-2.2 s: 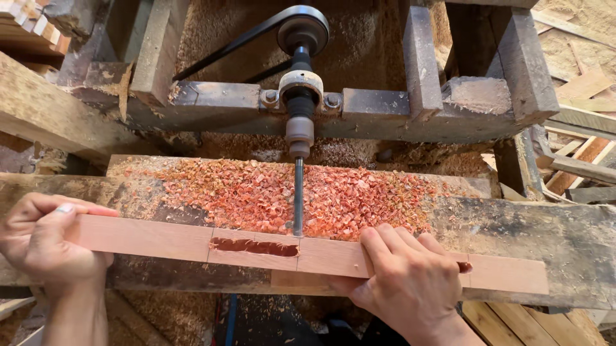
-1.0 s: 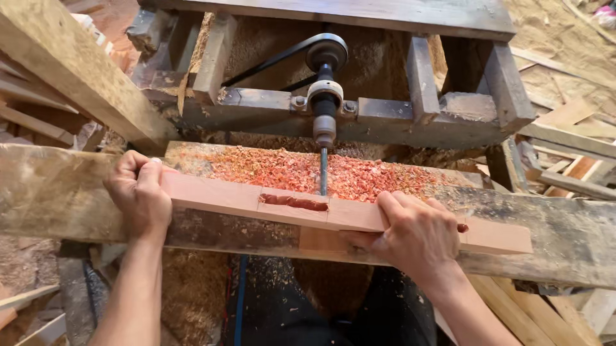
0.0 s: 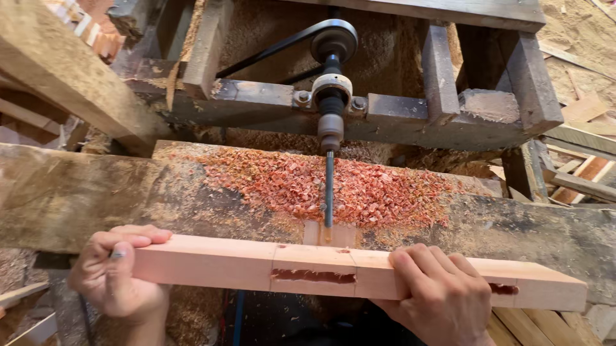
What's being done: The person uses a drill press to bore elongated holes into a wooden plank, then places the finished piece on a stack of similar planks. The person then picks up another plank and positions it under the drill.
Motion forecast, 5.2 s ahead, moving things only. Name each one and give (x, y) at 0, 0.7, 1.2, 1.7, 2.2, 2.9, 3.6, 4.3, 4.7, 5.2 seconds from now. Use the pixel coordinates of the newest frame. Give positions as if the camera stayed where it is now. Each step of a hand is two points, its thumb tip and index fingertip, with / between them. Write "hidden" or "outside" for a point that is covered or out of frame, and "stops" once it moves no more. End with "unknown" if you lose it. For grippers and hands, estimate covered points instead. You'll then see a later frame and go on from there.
pinkish wooden plank with slots: (359, 274) (354, 246) (352, 241) (349, 247) (367, 260) (356, 242) (356, 236) (357, 224) (354, 231) (365, 271)
left hand: (121, 244)/(144, 247) (133, 186)/(152, 201) (129, 182)/(147, 197) (133, 196)/(141, 208) (144, 229)/(153, 240) (140, 188)/(158, 201) (137, 196)/(157, 201) (142, 195)/(152, 203) (149, 176)/(149, 183) (137, 241)/(143, 249)
right hand: (367, 279)/(397, 262) (356, 266)/(391, 238) (352, 259)/(393, 240) (350, 264)/(387, 239) (369, 272)/(402, 252) (354, 262)/(391, 236) (353, 257)/(395, 232) (357, 251)/(397, 227) (338, 261)/(391, 231) (396, 270)/(407, 259)

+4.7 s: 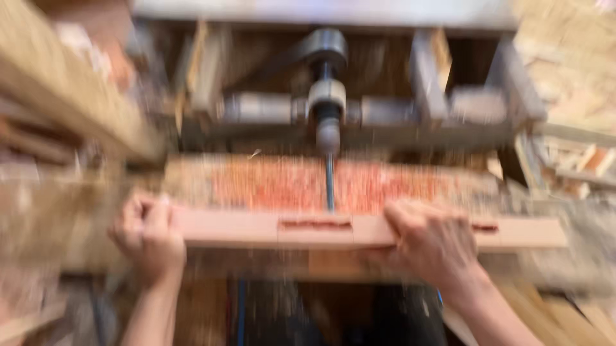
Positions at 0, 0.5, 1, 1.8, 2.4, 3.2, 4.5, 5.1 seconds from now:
pinkish wooden plank with slots: (357, 230) (371, 265) (371, 254) (370, 238) (370, 227) (370, 230) (380, 240) (380, 232)
left hand: (165, 191)/(166, 197) (157, 250)/(163, 257) (168, 230)/(174, 240) (174, 207)/(179, 221) (176, 209)/(179, 221) (174, 208)/(176, 220) (186, 205)/(189, 214) (188, 202)/(188, 213)
right hand: (344, 258)/(392, 226) (401, 265)/(410, 253) (370, 268)/(405, 248) (369, 256)/(409, 237) (371, 246)/(406, 221) (375, 254)/(412, 232) (378, 265)/(415, 243) (377, 252)/(417, 231)

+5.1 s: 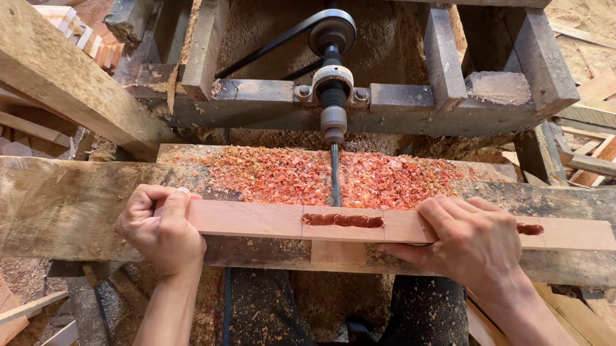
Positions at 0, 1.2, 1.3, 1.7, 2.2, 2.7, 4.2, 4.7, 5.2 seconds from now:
pinkish wooden plank with slots: (388, 226) (388, 224) (392, 246) (398, 259) (398, 234) (399, 230) (397, 218) (408, 270) (408, 238)
left hand: (178, 191)/(178, 202) (177, 192)/(179, 206) (174, 212)/(176, 223) (174, 239)/(178, 247) (184, 197)/(190, 208) (187, 193)/(189, 205) (186, 186)/(188, 199) (176, 260)/(177, 264) (192, 206)/(194, 220)
right hand: (383, 246)/(429, 224) (389, 249)/(432, 225) (394, 259)/(431, 242) (414, 260)/(436, 247) (385, 256)/(435, 234) (387, 251)/(439, 231) (391, 243)/(436, 218) (413, 268)/(443, 259) (396, 258)/(442, 232)

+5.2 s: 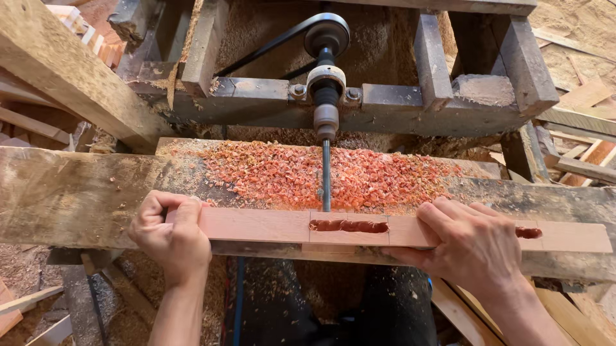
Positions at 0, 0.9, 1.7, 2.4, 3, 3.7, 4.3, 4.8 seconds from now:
pinkish wooden plank with slots: (394, 231) (394, 224) (395, 223) (397, 238) (404, 277) (404, 245) (406, 237) (410, 225)
left hand: (189, 198)/(190, 210) (191, 188)/(193, 200) (190, 192)/(192, 202) (186, 199)/(188, 212) (179, 276)/(177, 272) (190, 218)/(195, 225) (194, 214)/(200, 222) (202, 201)/(205, 207)
right hand: (383, 250)/(427, 225) (386, 243)/(429, 220) (388, 245)/(433, 220) (390, 254)/(439, 241) (413, 273)/(437, 265) (376, 263)/(429, 247) (383, 255)/(429, 236) (387, 242)/(437, 223)

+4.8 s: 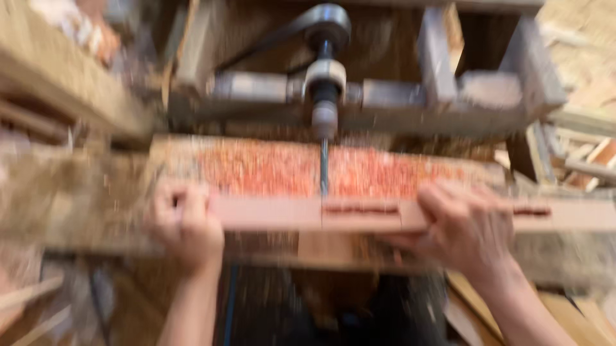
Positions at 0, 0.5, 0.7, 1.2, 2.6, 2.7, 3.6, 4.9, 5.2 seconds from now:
pinkish wooden plank with slots: (403, 215) (401, 257) (401, 246) (399, 236) (399, 257) (398, 245) (394, 234) (384, 254) (393, 244)
left hand: (196, 190)/(199, 196) (178, 230)/(184, 228) (184, 201)/(194, 207) (188, 189)/(199, 198) (185, 202)/(198, 209) (186, 193)/(196, 203) (186, 187)/(195, 197) (202, 154)/(203, 167) (206, 152)/(209, 166)
right hand: (381, 233)/(431, 214) (396, 263)/(415, 241) (368, 259)/(402, 237) (355, 256)/(401, 230) (360, 269)/(401, 250) (359, 261)/(399, 240) (349, 250)/(399, 235) (377, 273)/(400, 252) (373, 264)/(407, 244)

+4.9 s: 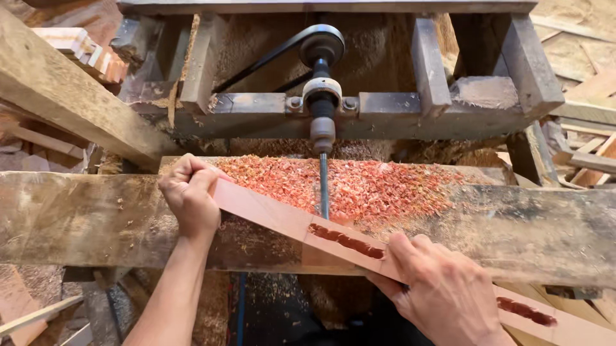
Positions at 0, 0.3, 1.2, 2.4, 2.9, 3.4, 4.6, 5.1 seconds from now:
pinkish wooden plank with slots: (388, 260) (396, 251) (389, 250) (387, 213) (380, 216) (371, 216) (360, 223) (339, 222)
left hand: (207, 171)/(210, 184) (212, 169)/(215, 182) (209, 163)/(211, 174) (183, 229)/(192, 235) (174, 238)/(185, 240) (164, 236)/(178, 240) (154, 237)/(165, 245) (136, 223)/(145, 231)
right hand: (383, 279)/(405, 257) (377, 270)/(411, 249) (367, 260)/(404, 244) (360, 236)/(397, 199) (351, 240)/(390, 207) (345, 242)/(382, 214) (337, 244)/(370, 216) (341, 242)/(387, 215)

